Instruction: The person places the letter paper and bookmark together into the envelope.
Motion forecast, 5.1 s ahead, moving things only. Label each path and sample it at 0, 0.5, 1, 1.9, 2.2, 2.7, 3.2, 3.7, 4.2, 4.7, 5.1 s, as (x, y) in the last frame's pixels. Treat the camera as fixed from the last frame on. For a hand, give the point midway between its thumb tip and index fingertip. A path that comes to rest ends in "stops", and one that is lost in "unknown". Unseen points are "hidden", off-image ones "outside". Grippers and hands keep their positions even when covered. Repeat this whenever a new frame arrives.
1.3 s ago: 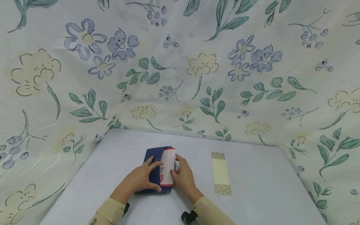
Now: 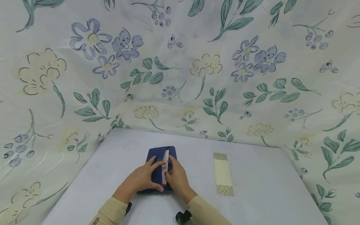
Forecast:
dark blue envelope: (159, 168) (158, 169) (159, 168) (162, 169) (164, 168) (165, 168) (167, 168) (169, 167) stops
pink letter paper with red edges: (165, 167) (164, 168) (176, 169) stops
left hand: (155, 175) (155, 175) (155, 175) (158, 175) (160, 175) (161, 175) (163, 174) (165, 174) stops
right hand: (159, 162) (158, 163) (163, 163) (175, 162) (178, 163) (183, 162) (186, 162) (189, 162) (192, 162) (196, 163) (198, 162)

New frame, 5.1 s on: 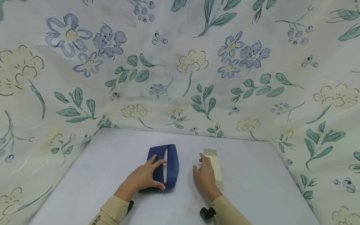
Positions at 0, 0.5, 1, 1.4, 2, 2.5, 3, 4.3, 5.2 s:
right hand: (188, 159) (192, 160) (198, 160) (201, 162) (204, 163) stops

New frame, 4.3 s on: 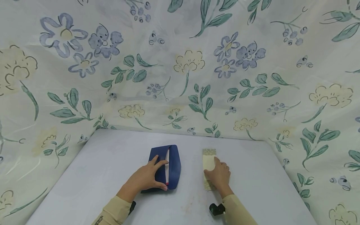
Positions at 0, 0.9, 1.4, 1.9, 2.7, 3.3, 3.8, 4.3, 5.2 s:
cream bookmark with patterned ends: (210, 167) (209, 168) (209, 169) (209, 168) (205, 167) (202, 166) (199, 165) (196, 164) (191, 164)
right hand: (201, 162) (203, 162) (205, 161) (204, 160) (200, 158) (198, 157) (195, 156) (192, 155) (186, 155)

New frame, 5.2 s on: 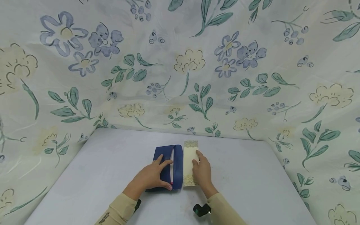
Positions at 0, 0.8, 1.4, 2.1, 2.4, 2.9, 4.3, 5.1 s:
cream bookmark with patterned ends: (191, 163) (185, 164) (184, 166) (183, 165) (182, 165) (180, 165) (178, 165) (176, 166)
right hand: (186, 154) (181, 156) (179, 158) (178, 157) (177, 158) (175, 158) stops

